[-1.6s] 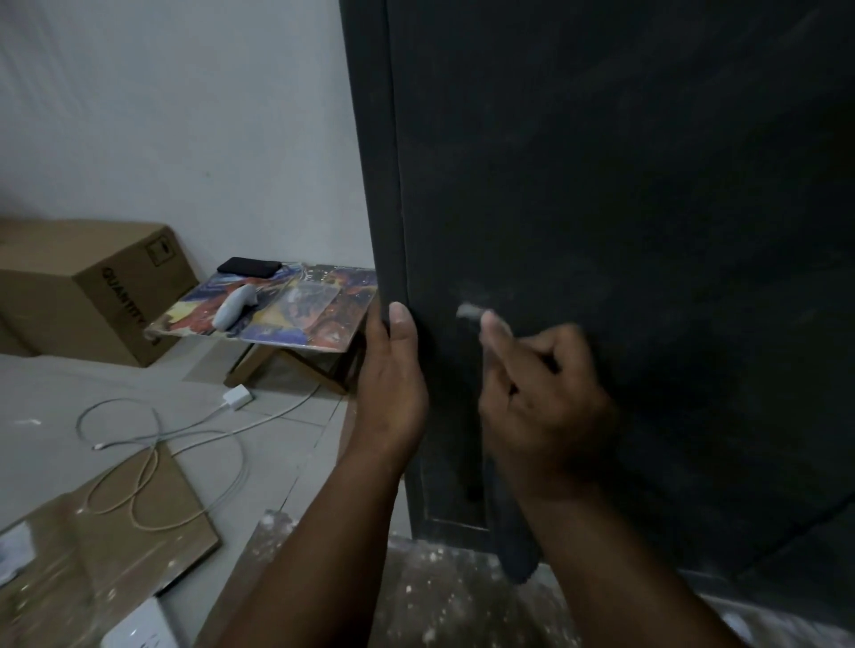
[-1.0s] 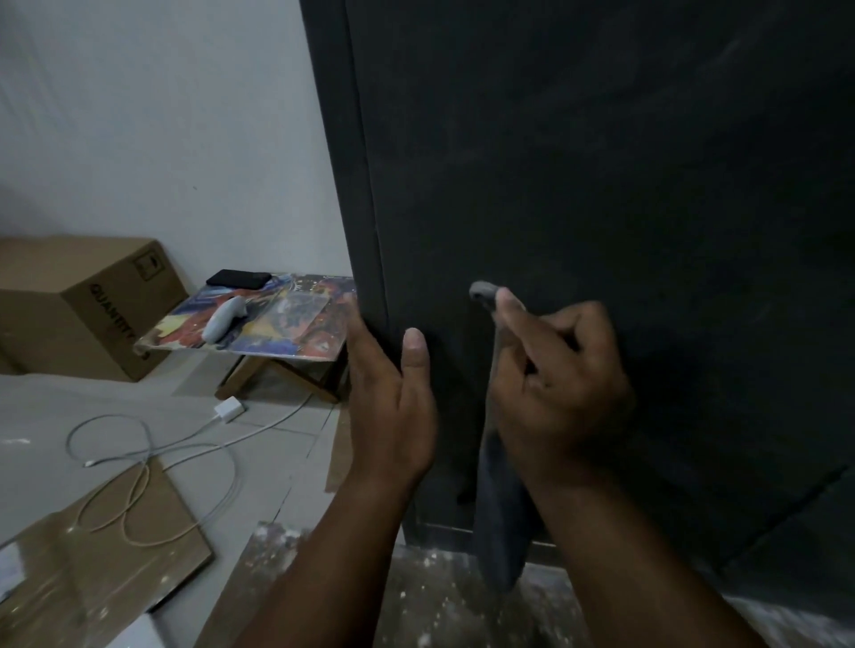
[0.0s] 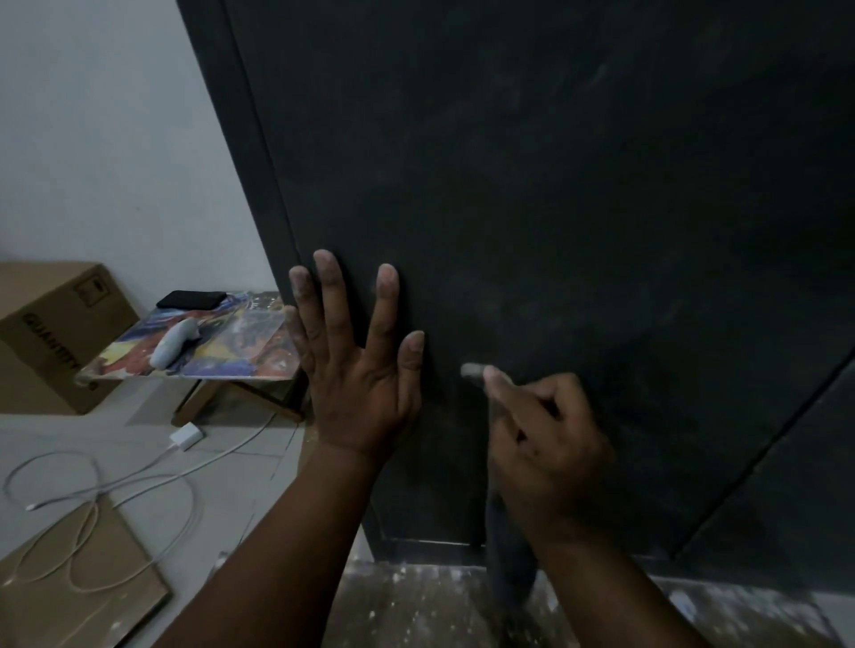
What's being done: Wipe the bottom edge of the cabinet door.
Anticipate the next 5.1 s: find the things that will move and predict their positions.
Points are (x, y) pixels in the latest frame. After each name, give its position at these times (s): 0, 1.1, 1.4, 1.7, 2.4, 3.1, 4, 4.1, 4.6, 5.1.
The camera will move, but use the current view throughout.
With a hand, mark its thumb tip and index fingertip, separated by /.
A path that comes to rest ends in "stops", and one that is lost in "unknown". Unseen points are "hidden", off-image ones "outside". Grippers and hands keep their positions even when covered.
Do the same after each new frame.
grey and green cloth: (496, 501) (550, 508) (620, 475) (600, 525) (678, 487) (753, 480) (789, 527) (797, 520) (764, 508) outside
left hand: (413, 329)/(374, 265) (508, 299)/(509, 229) (512, 295)/(507, 224) (536, 297)/(526, 228) (609, 305)/(626, 235) (697, 288)/(710, 212) (795, 299)/(839, 218) (794, 299)/(838, 219) (800, 327)/(812, 257) outside
right hand: (497, 391)/(491, 374) (565, 397)/(550, 396) (648, 317)/(640, 299) (611, 404)/(601, 398) (722, 352)/(719, 332) (808, 359)/(826, 344) outside/(839, 409) outside/(853, 393) (793, 439)/(800, 433) outside

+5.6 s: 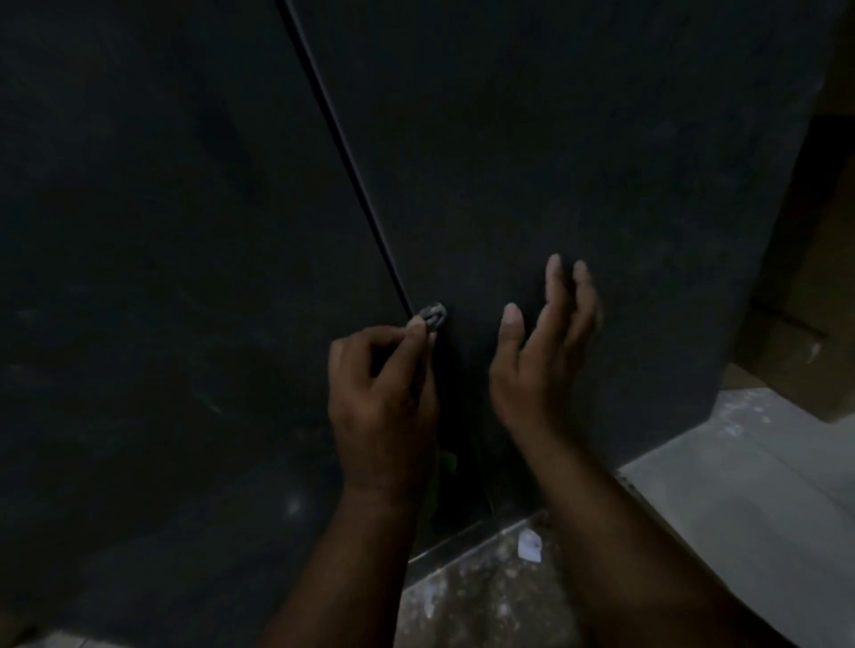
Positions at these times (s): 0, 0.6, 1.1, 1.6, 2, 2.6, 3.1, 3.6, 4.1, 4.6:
grey and green cloth: (440, 434) (414, 445) (244, 516) (312, 498) (436, 437) (454, 471) (478, 474) (480, 399) (461, 388) (489, 388)
left hand: (415, 342)/(411, 333) (366, 364)/(365, 361) (196, 430)/(191, 431) (254, 408)/(257, 406) (411, 373)/(410, 361) (427, 415)/(435, 403) (453, 430)/(454, 411) (440, 332)/(452, 310) (420, 269)/(417, 211) (418, 275)/(420, 217)
right hand: (514, 308)/(556, 268) (455, 330)/(517, 279) (366, 356)/(408, 293) (429, 352)/(464, 296) (495, 338)/(532, 293) (501, 348)/(527, 301) (498, 383)/(510, 337) (488, 340)/(492, 323) (476, 350)/(476, 339) (473, 351)/(475, 337)

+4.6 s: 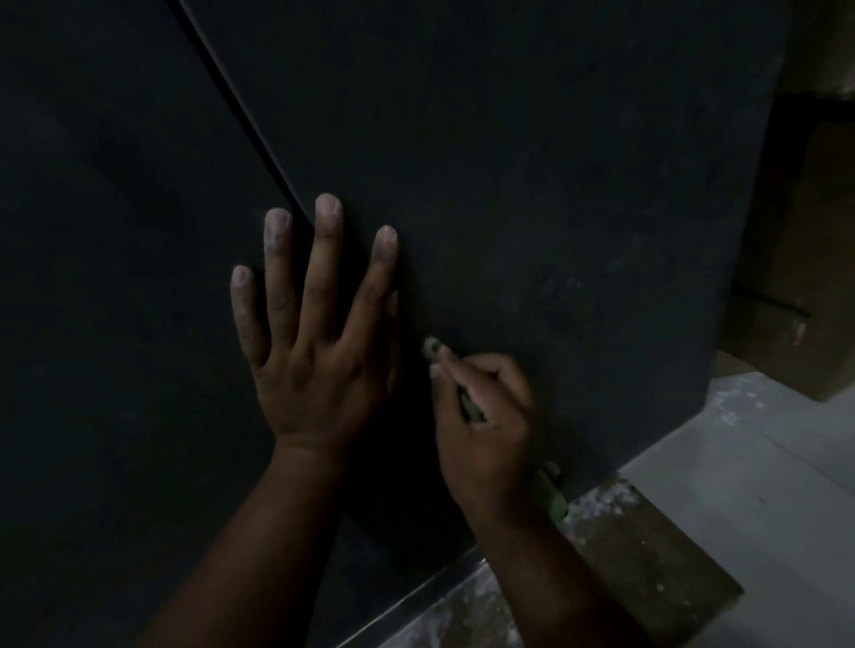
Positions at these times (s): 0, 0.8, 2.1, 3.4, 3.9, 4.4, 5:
grey and green cloth: (469, 408) (524, 381) (561, 359) (670, 306) (673, 277) (684, 259) (704, 232)
left hand: (376, 295)/(370, 232) (411, 289)/(411, 235) (490, 257)/(492, 200) (585, 202)/(589, 145) (600, 183)/(603, 133) (608, 172)/(611, 123) (640, 144)/(633, 101)
right hand: (449, 370)/(449, 353) (509, 351)/(510, 338) (584, 287)/(588, 276) (647, 279)/(658, 262) (650, 249)/(662, 232) (661, 230)/(673, 212) (696, 198)/(703, 186)

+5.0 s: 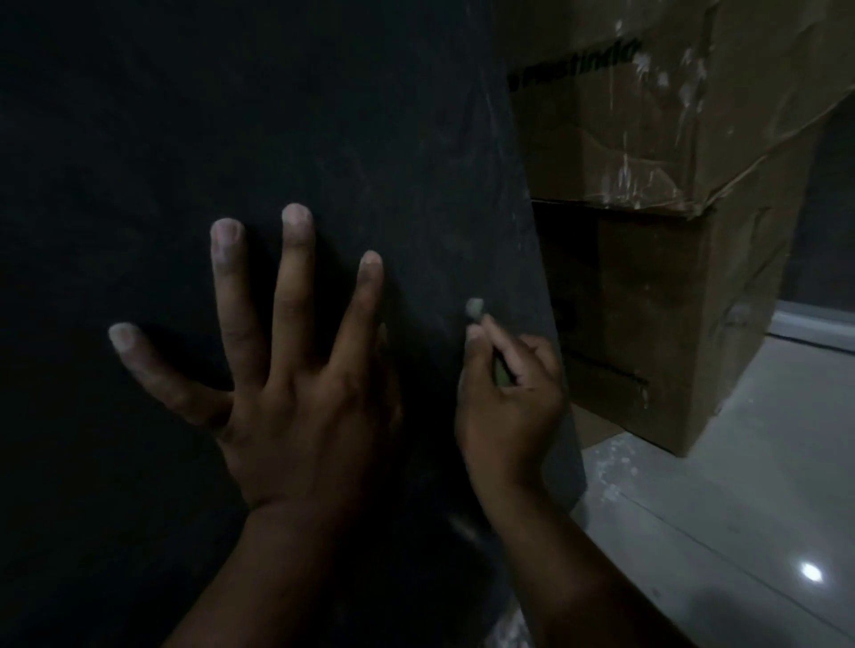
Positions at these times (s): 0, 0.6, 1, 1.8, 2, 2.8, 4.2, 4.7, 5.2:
grey and green cloth: (502, 373) (478, 374) (501, 379) (557, 318) (564, 343) (558, 232) (556, 286) (568, 384) (577, 379)
left hand: (377, 326)/(366, 270) (449, 277)/(417, 222) (466, 272)/(430, 209) (455, 253)/(456, 190) (458, 253)/(459, 189) (476, 260)/(472, 194) (475, 278)/(471, 204) (503, 337)/(502, 272) (513, 342)/(512, 279)
right hand: (486, 337)/(491, 323) (459, 336)/(458, 318) (485, 344)/(483, 330) (540, 293)/(543, 282) (546, 320)/(549, 307) (533, 196)/(536, 178) (530, 255)/(535, 237) (545, 355)/(548, 342) (558, 356)/(558, 345)

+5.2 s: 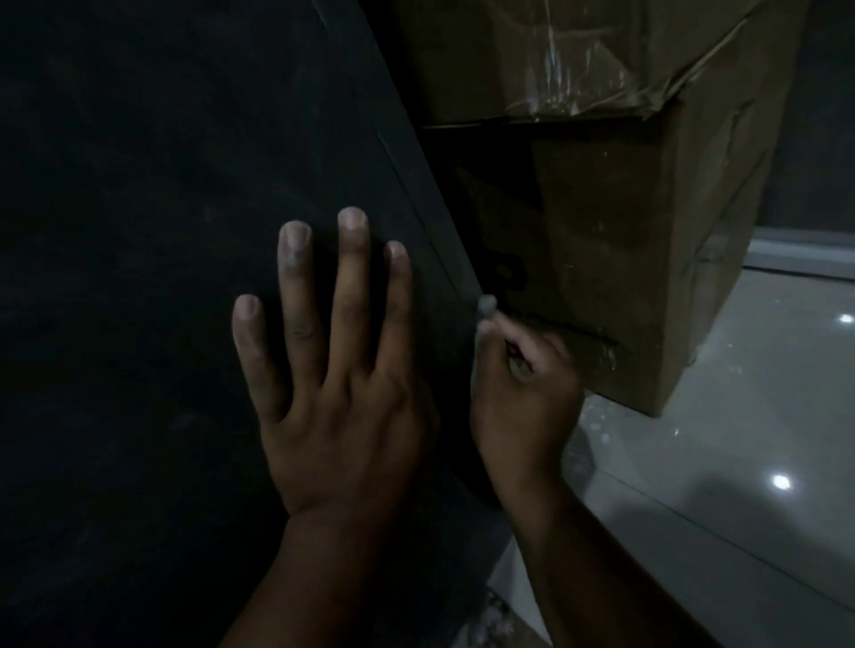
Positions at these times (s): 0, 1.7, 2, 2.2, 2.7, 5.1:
grey and green cloth: (514, 358) (506, 405) (483, 416) (514, 432) (498, 423) (421, 509)
right hand: (488, 331)/(487, 316) (480, 376)/(480, 365) (457, 389)/(459, 374) (492, 400)/(488, 391) (468, 391)/(463, 382) (387, 473)/(389, 453)

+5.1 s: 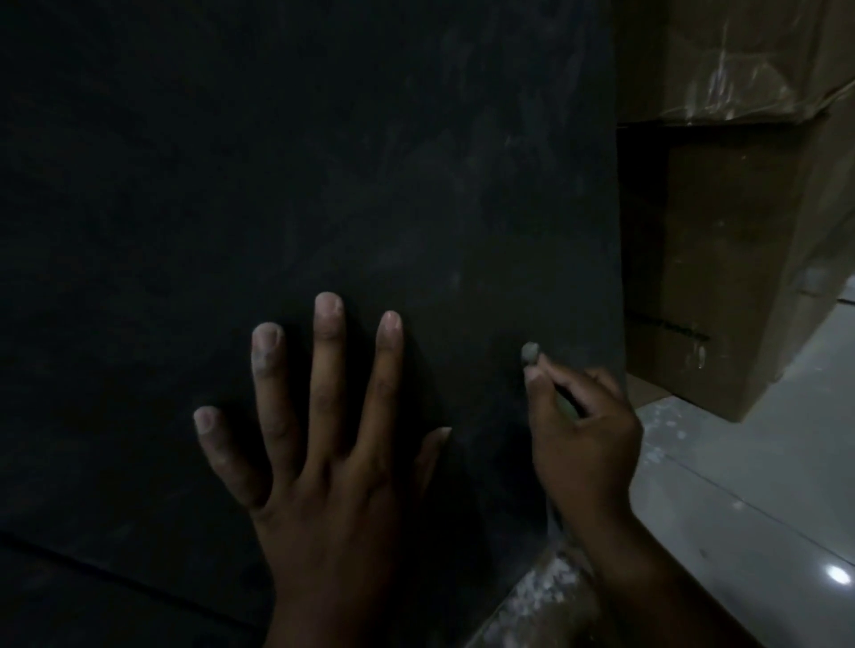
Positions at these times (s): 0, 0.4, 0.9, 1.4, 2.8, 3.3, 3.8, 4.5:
grey and green cloth: (565, 406) (505, 444) (475, 421) (427, 475) (447, 532) (350, 601) (309, 625) outside
left hand: (431, 423)/(361, 326) (426, 423)/(362, 332) (399, 441)/(322, 349) (362, 457)/(253, 368) (322, 548)/(203, 462) unknown
right hand: (539, 376)/(541, 361) (475, 400)/(474, 386) (436, 372)/(435, 354) (396, 425)/(393, 411) (418, 485)/(407, 479) (328, 535)/(323, 528) (280, 561)/(274, 546) outside

